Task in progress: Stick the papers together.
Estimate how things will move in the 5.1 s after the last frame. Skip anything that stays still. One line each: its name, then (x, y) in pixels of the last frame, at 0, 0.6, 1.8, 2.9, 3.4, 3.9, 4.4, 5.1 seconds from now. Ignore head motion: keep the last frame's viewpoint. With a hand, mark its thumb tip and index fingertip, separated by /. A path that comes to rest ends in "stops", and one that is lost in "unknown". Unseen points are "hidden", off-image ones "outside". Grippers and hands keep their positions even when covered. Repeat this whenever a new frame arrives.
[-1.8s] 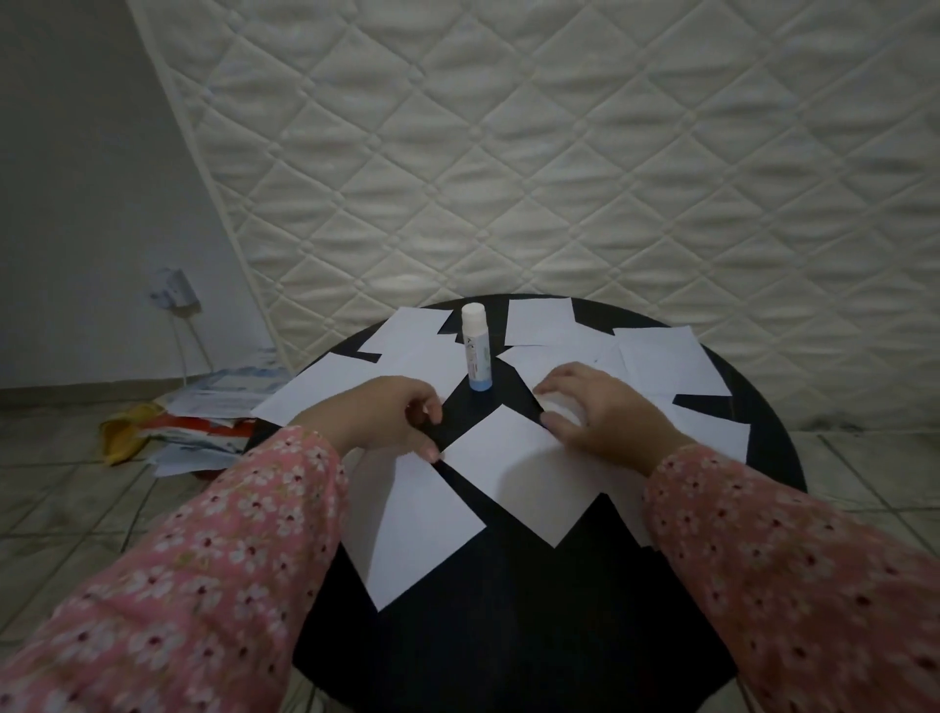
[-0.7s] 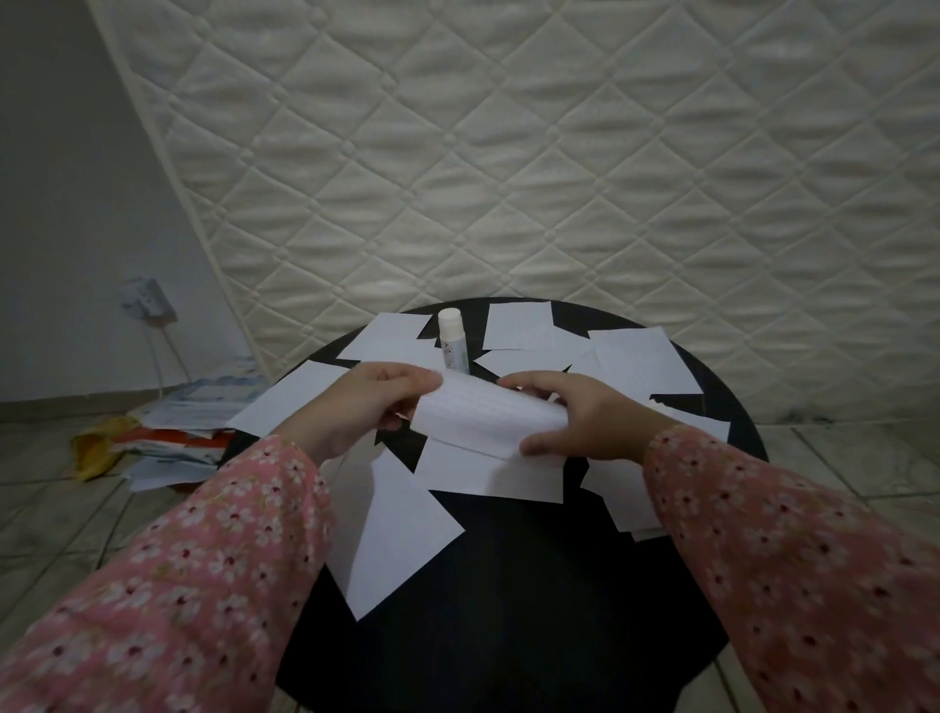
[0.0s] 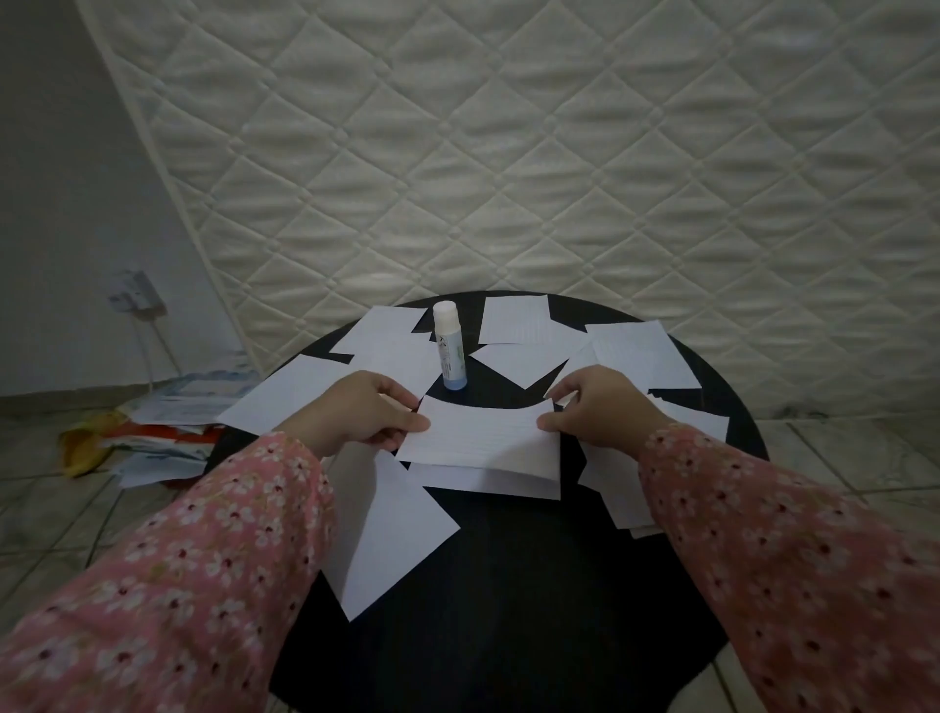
lined white paper sheet: (482, 437) (483, 449) (479, 452) (487, 451) (486, 450) (477, 441) (481, 492) (509, 479)
white paper sheet: (382, 526) (382, 526) (382, 526) (382, 526) (382, 526) (371, 529) (354, 510) (378, 492)
left hand: (428, 426)/(416, 412) (435, 433)/(423, 421) (472, 438)/(461, 407) (438, 435)/(446, 401) (427, 462)/(439, 420) (398, 506)/(375, 444) (367, 498)/(375, 428) (457, 361)/(444, 342)
right hand: (536, 417)/(548, 399) (540, 429)/(546, 403) (484, 454)/(497, 407) (534, 442)/(522, 404) (538, 477)/(523, 418) (477, 451)/(482, 422) (480, 514)/(481, 473) (370, 516)/(375, 470)

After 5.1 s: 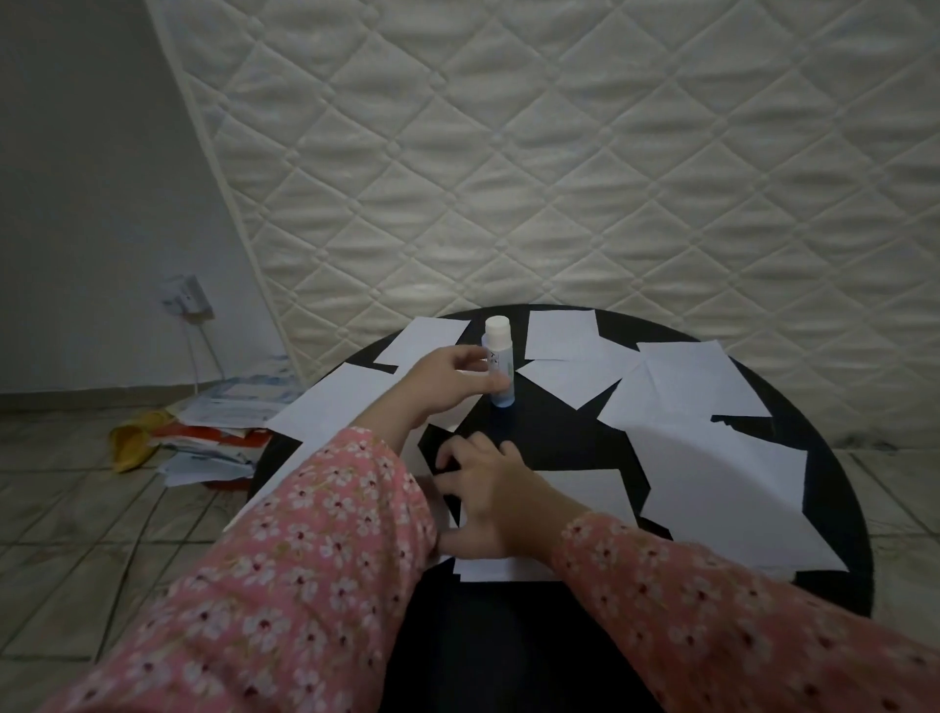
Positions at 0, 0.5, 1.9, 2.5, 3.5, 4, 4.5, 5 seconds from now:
white and blue glue stick: (499, 360) (464, 346) (472, 412) (435, 402) (488, 393) (519, 377) (555, 382) (571, 376)
lined white paper sheet: (566, 507) (566, 507) (554, 523) (553, 573) stops
white paper sheet: (435, 517) (414, 513) (555, 414) (542, 444) (526, 456) (525, 456) (534, 460) (539, 461)
left hand: (508, 379)/(493, 357) (465, 358)/(465, 353) (493, 487)/(481, 444) (462, 447)/(442, 430) (504, 450)/(479, 414) (523, 382)/(504, 366) (571, 366)/(549, 333) (594, 366)/(570, 328)
right hand: (420, 538)/(422, 489) (411, 514)/(408, 468) (596, 402)/(608, 371) (579, 423)/(589, 384) (608, 435)/(597, 408) (594, 457)/(591, 415) (588, 455)/(578, 428) (588, 456)/(577, 430)

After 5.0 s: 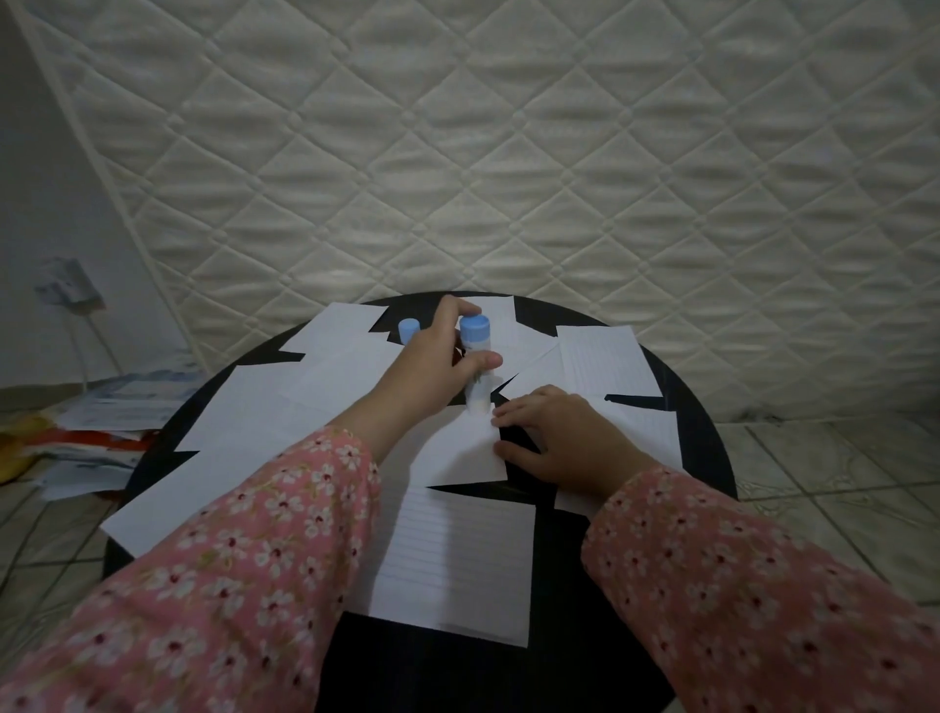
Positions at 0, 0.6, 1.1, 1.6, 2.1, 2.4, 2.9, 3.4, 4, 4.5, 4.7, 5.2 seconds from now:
white and blue glue stick: (476, 363) (476, 366) (466, 354) (464, 365) (461, 369) (421, 370) (367, 377) (351, 312) (475, 421) (468, 421) (466, 421) (422, 416)
left hand: (499, 352)/(476, 315) (483, 371)/(480, 318) (471, 358)/(463, 301) (472, 368)/(465, 318) (466, 369)/(469, 315) (428, 371)/(430, 316) (372, 377)/(377, 323) (356, 300)/(335, 276) (491, 430)/(482, 400) (487, 430)/(475, 401) (483, 431)/(471, 401) (441, 425)/(430, 397)
right hand: (494, 443)/(487, 417) (481, 451)/(498, 434) (490, 453)/(508, 434) (476, 450)/(492, 428) (479, 452)/(499, 437) (483, 453)/(500, 438) (483, 451)/(500, 438) (486, 438)/(501, 432) (496, 459)/(493, 429) (494, 459)/(491, 426) (492, 458)/(491, 424) (488, 454)/(488, 425)

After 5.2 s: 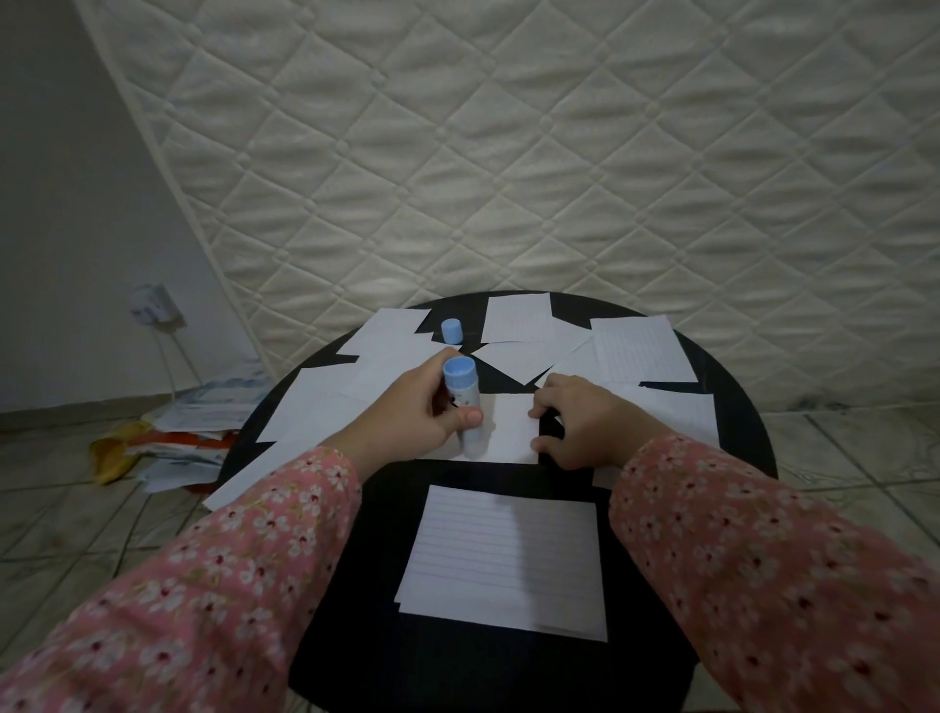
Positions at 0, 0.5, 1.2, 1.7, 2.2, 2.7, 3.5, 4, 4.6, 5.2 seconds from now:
white and blue glue stick: (466, 403) (411, 402) (378, 356) (408, 369) (487, 387) (492, 388) (424, 394) (417, 358) (479, 339) (485, 344)
white paper sheet: (491, 429) (474, 427) (481, 433) (492, 413) (481, 427) (484, 430) (475, 408) (474, 421) (478, 435) (478, 437)
left hand: (483, 410)/(472, 385) (424, 409)/(413, 387) (382, 346)/(369, 341) (414, 358)/(400, 343) (509, 384)/(492, 367) (512, 394)/(500, 369) (442, 401)/(430, 380) (422, 344)/(406, 339) (496, 333)/(480, 320) (499, 346)/(486, 328)
right hand: (528, 438)/(527, 412) (530, 439)/(528, 413) (527, 445)/(534, 414) (517, 432)/(526, 408) (522, 431)/(512, 413) (517, 430)/(512, 413) (517, 429)/(511, 414) (512, 444)/(507, 425) (499, 437)/(495, 394) (500, 437)/(496, 396)

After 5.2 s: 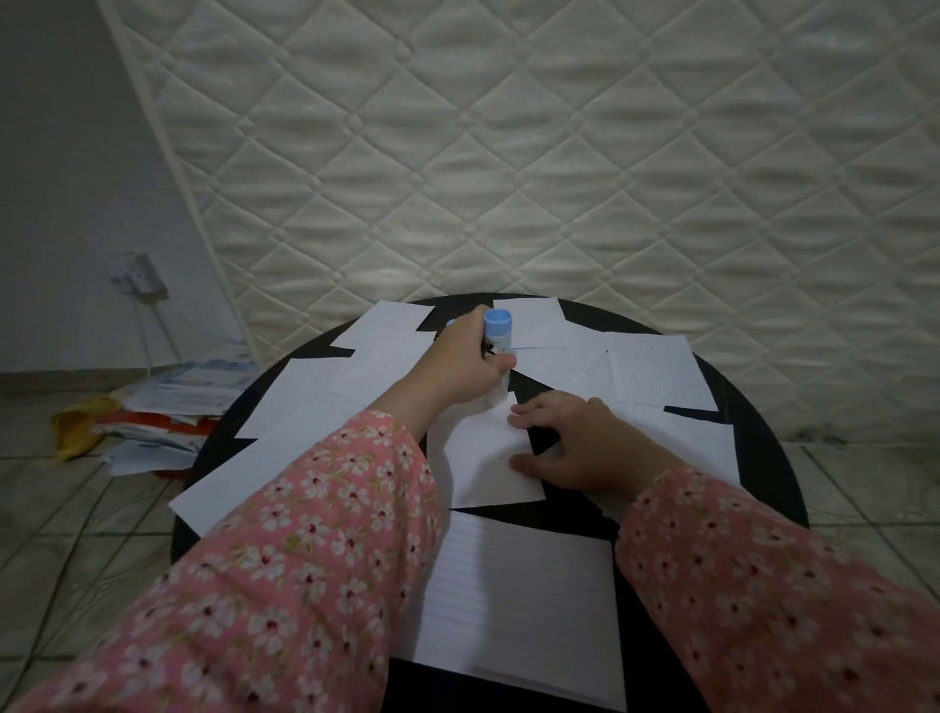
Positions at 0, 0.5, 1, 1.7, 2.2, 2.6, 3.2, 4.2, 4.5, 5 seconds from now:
white and blue glue stick: (498, 353) (452, 358) (423, 366) (442, 321) (468, 322) (460, 334) stops
white paper sheet: (482, 453) (484, 451) (483, 455) (484, 454) (492, 447) (493, 447) (502, 466) (506, 456) (471, 492) (471, 492)
lined white paper sheet: (690, 444) (690, 444) (690, 444) (690, 444) (690, 444) (690, 444) (690, 444) (613, 429) (537, 417) (462, 411)
left hand: (512, 356)/(499, 334) (466, 358)/(458, 330) (439, 364)/(431, 343) (436, 338)/(435, 333) (472, 342)/(455, 327) (468, 360)/(452, 332) (451, 433)/(472, 412) (470, 455)/(438, 432) (458, 339)/(473, 384) (415, 363)/(427, 359)
right hand: (507, 456)/(504, 409) (512, 456)/(506, 406) (515, 456)/(506, 407) (515, 456)/(506, 407) (515, 456)/(506, 408) (514, 457)/(504, 410) (512, 442)/(502, 392) (608, 436)/(607, 397) (539, 428)/(529, 378) (542, 408)/(545, 409)

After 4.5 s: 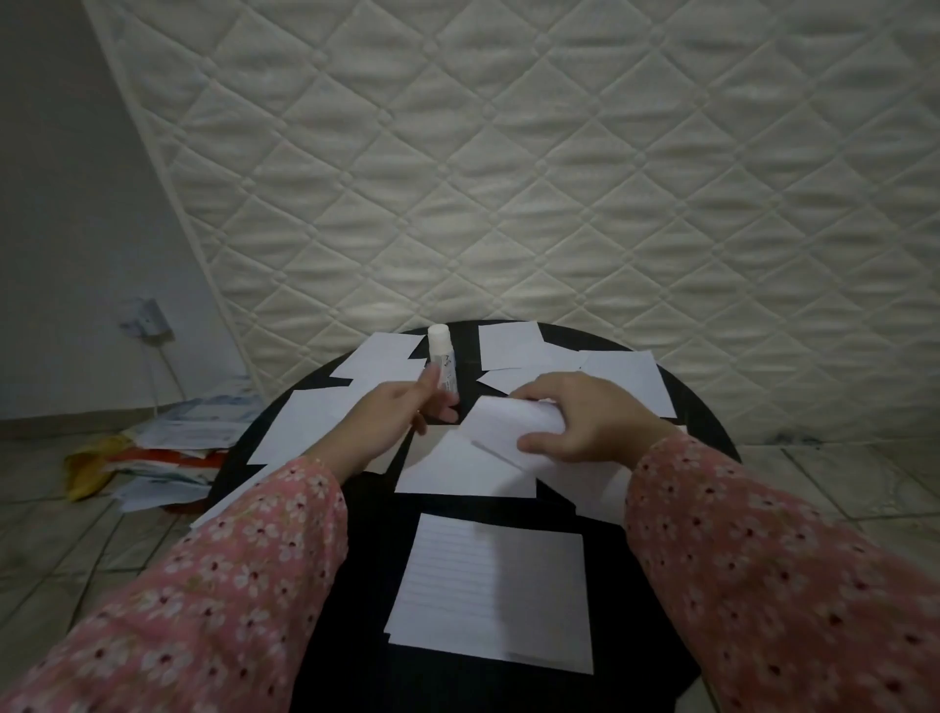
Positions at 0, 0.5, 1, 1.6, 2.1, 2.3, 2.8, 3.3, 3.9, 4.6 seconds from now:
lined white paper sheet: (514, 429) (448, 428) (456, 389) (470, 457) (470, 458) (470, 458) (468, 472) (462, 478) (460, 476) (471, 463)
left hand: (441, 365)/(458, 404) (406, 388)/(416, 384) (397, 368)/(406, 363) (428, 446)/(416, 446) (429, 449)/(416, 445) (429, 450)/(415, 447) (457, 462)/(454, 433) (459, 467)/(457, 436) (433, 469)/(417, 447) (472, 467)/(449, 447)
right hand: (516, 439)/(507, 396) (520, 422)/(524, 423) (504, 399)/(510, 395) (511, 441)/(534, 423) (512, 437)/(538, 413) (514, 438)/(539, 414) (502, 442)/(522, 420) (472, 466)/(470, 429) (473, 470)/(489, 424) (472, 474)/(523, 481)

